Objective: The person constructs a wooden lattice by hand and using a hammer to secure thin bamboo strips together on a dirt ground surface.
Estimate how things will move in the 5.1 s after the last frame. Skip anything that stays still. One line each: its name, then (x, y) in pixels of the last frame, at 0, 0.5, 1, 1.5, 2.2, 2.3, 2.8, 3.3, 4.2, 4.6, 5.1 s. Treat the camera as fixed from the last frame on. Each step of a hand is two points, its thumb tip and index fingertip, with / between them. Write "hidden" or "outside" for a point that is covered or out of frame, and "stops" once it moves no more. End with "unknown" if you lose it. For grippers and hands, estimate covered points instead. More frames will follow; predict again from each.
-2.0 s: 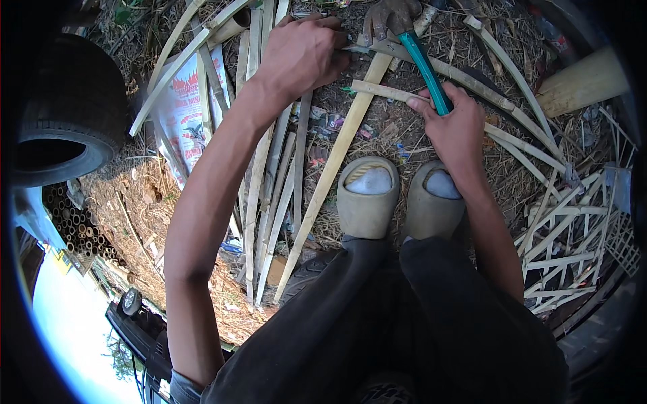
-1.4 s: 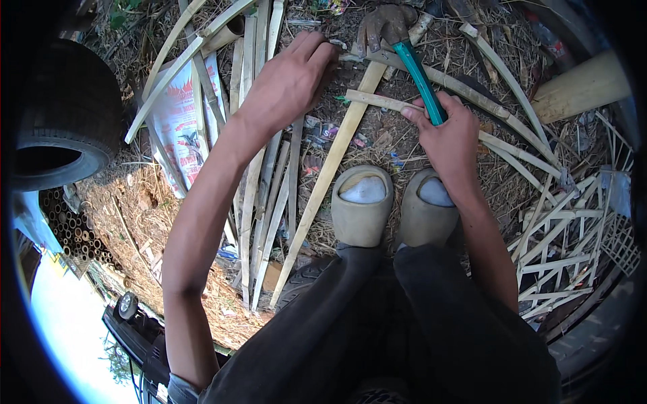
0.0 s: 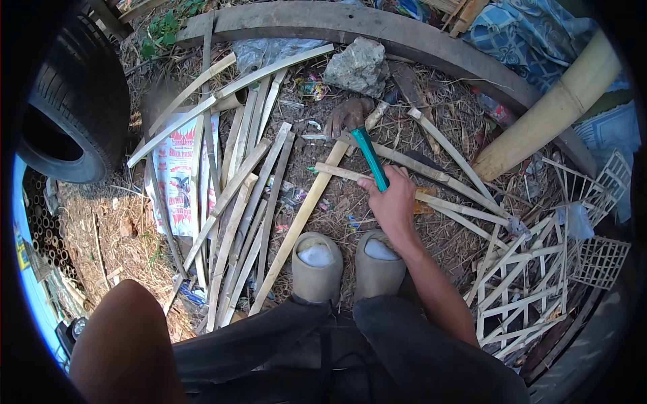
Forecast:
claw hammer with green handle: (370, 158) (367, 161) (368, 158) (365, 159) (370, 154) (369, 154) (367, 153) (403, 176) (369, 205) (387, 209) (386, 206)
thin bamboo strip: (417, 196) (415, 200) (414, 197) (413, 201) (416, 203) (417, 204) (414, 213) (399, 206) (403, 211) (404, 214) (406, 220)
right hand: (361, 182)/(376, 181) (360, 184)/(376, 186) (359, 184)/(376, 187) (362, 184)/(375, 186) (361, 183)/(381, 187) (360, 183)/(379, 187) (354, 181)/(377, 183) (393, 195)/(397, 214) (375, 218)/(381, 243) (384, 224)/(384, 249) (384, 219)/(384, 246)

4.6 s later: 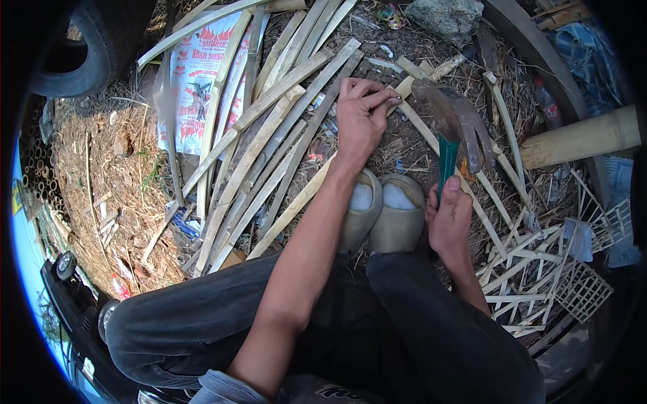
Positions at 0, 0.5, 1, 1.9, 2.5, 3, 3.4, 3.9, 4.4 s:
claw hammer with green handle: (448, 164) (447, 160) (437, 160) (443, 158) (444, 163) (435, 156) (439, 151) (432, 153) (429, 154)
left hand: (391, 103)/(395, 90) (393, 106)/(395, 95) (391, 109)/(394, 97) (393, 104)/(395, 94) (392, 106)/(396, 96) (393, 105)/(398, 97) (410, 116)/(388, 88) (412, 121)/(372, 97) (412, 122)/(375, 103)
right hand: (447, 177)/(430, 206) (446, 172)/(431, 203) (442, 175)/(431, 211) (448, 174)/(432, 200) (452, 176)/(432, 210) (439, 169)/(425, 204) (446, 165)/(432, 197) (437, 164)/(427, 197) (438, 165)/(428, 204)

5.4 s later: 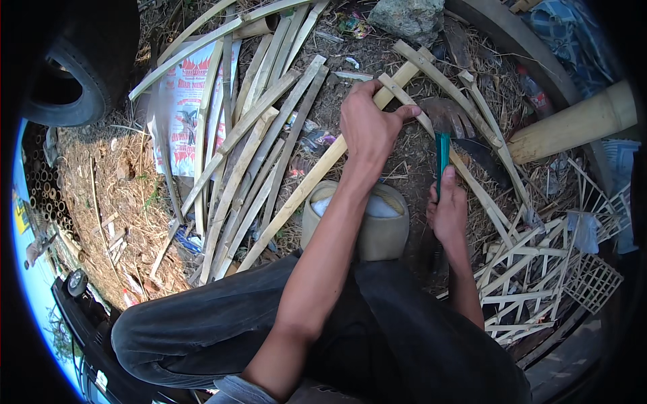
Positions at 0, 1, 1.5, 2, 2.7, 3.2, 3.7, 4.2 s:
claw hammer with green handle: (443, 157) (431, 134) (475, 147) (469, 150) (454, 129) (457, 138) (451, 134) (447, 144)
thin bamboo strip: (458, 164) (459, 162) (455, 153) (453, 155) stops
left hand: (413, 111)/(376, 89) (410, 113)/(386, 103) (415, 116)/(393, 104) (426, 120)/(388, 96) (425, 121)/(380, 82) (424, 122)/(382, 81) stops
right hand: (450, 167)/(435, 200) (438, 152)/(432, 186) (455, 158)/(464, 158) (456, 162)/(464, 169) (459, 141)/(444, 180) (465, 153)/(446, 186) (456, 147)/(450, 184) (457, 154)/(446, 188)

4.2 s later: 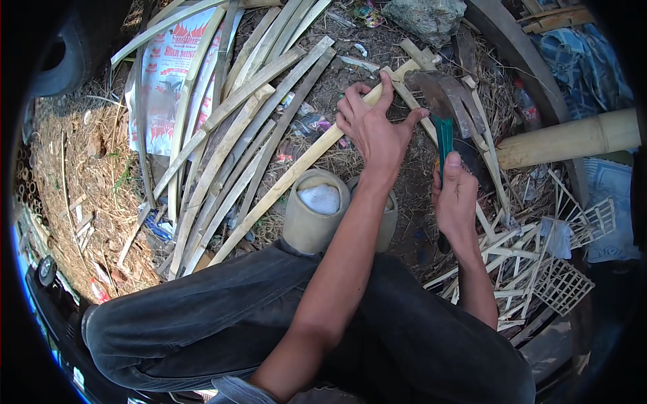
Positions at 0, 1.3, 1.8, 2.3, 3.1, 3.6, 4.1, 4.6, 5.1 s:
claw hammer with green handle: (445, 141) (463, 123) (435, 65) (400, 60) (409, 69) (418, 82) (415, 81) (431, 75) (442, 94)
thin bamboo strip: (443, 149) (442, 145) (441, 141) (444, 147) (440, 143) (442, 150) (443, 151) (441, 144) (432, 134)
left hand: (421, 117)/(388, 76) (423, 114)/(387, 80) (413, 114)/(386, 79) (418, 115)/(389, 79) (414, 118)/(373, 69) (410, 119)/(371, 70) (414, 122)/(375, 72) (415, 120)/(373, 70) (416, 121)/(387, 77)
right hand: (456, 153)/(438, 185) (434, 126)/(445, 155) (419, 91)/(435, 94) (401, 80)/(412, 67) (400, 89)/(417, 84) (410, 100)/(427, 97) (411, 104)/(428, 93) (421, 87)/(431, 98) (445, 104)/(432, 133)

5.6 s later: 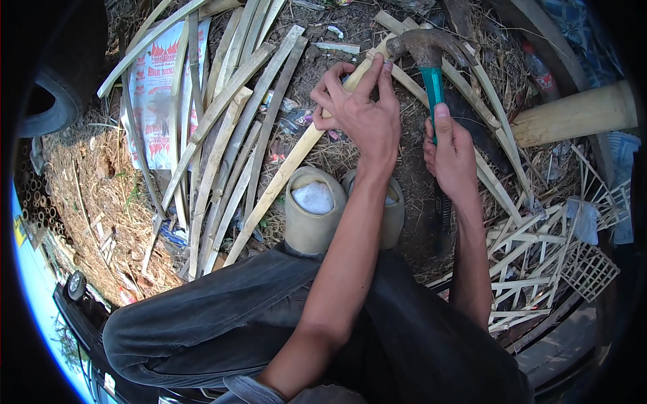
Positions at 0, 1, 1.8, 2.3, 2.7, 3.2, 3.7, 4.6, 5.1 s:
claw hammer with green handle: (435, 96) (435, 116) (433, 117) (442, 114) (460, 121) (435, 109) (435, 104) (441, 117) (457, 97)
thin bamboo strip: (455, 133) (442, 145) (452, 135) (440, 122) (443, 131) (432, 121) (432, 120) (436, 121) (439, 122)
left hand: (388, 71)/(382, 60) (381, 65)/(378, 59) (382, 70)/(379, 63) (381, 66)/(379, 63) (380, 67)/(378, 66) (384, 64)/(341, 47) (380, 64)/(341, 49) (380, 63)/(348, 50) (374, 81)/(345, 65)
right hand: (439, 106)/(426, 140) (427, 126)/(423, 150) (443, 129)/(427, 153) (457, 125)/(437, 151) (451, 132)/(434, 161) (438, 121)/(428, 147) (437, 115)/(429, 147) (434, 127)/(421, 154) (425, 105)/(448, 116)

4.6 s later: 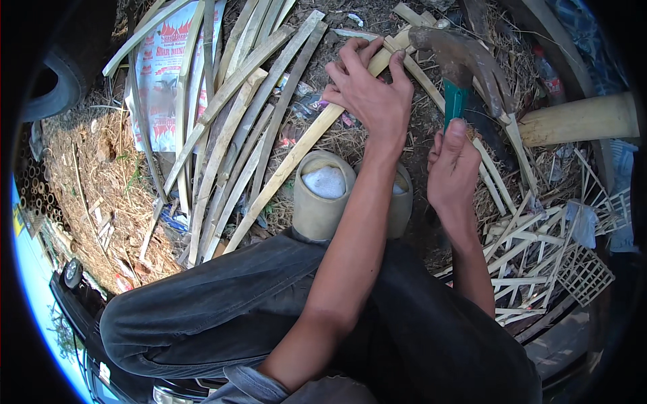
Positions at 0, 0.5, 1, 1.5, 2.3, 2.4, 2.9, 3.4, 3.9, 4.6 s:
claw hammer with green handle: (454, 111) (469, 93) (457, 91) (463, 114) (434, 126) (431, 128) (427, 119) (420, 119) (438, 122) (491, 134)
thin bamboo strip: (448, 115) (450, 116) (451, 115) (449, 116) (452, 121) (453, 122) (458, 128) (456, 131) (457, 136) (452, 133)
long wide yellowish bamboo strip: (311, 136) (315, 130) (288, 163) stops
left hand: (395, 55)/(365, 39) (388, 72)/(361, 55) (377, 48)/(356, 58) (395, 45)/(380, 66) (374, 53)/(360, 63) (376, 54)/(361, 64) (378, 54)/(362, 63) (377, 56)/(345, 63) (379, 57)/(344, 63) (389, 56)/(369, 69)
right hand: (447, 120)/(431, 146) (438, 99)/(458, 111) (436, 103)/(452, 102) (443, 113)/(451, 132) (429, 132)/(414, 160) (430, 135)/(415, 160) (446, 134)/(425, 162) (445, 136)/(424, 163) (438, 128)/(423, 159) (492, 140)/(472, 171)

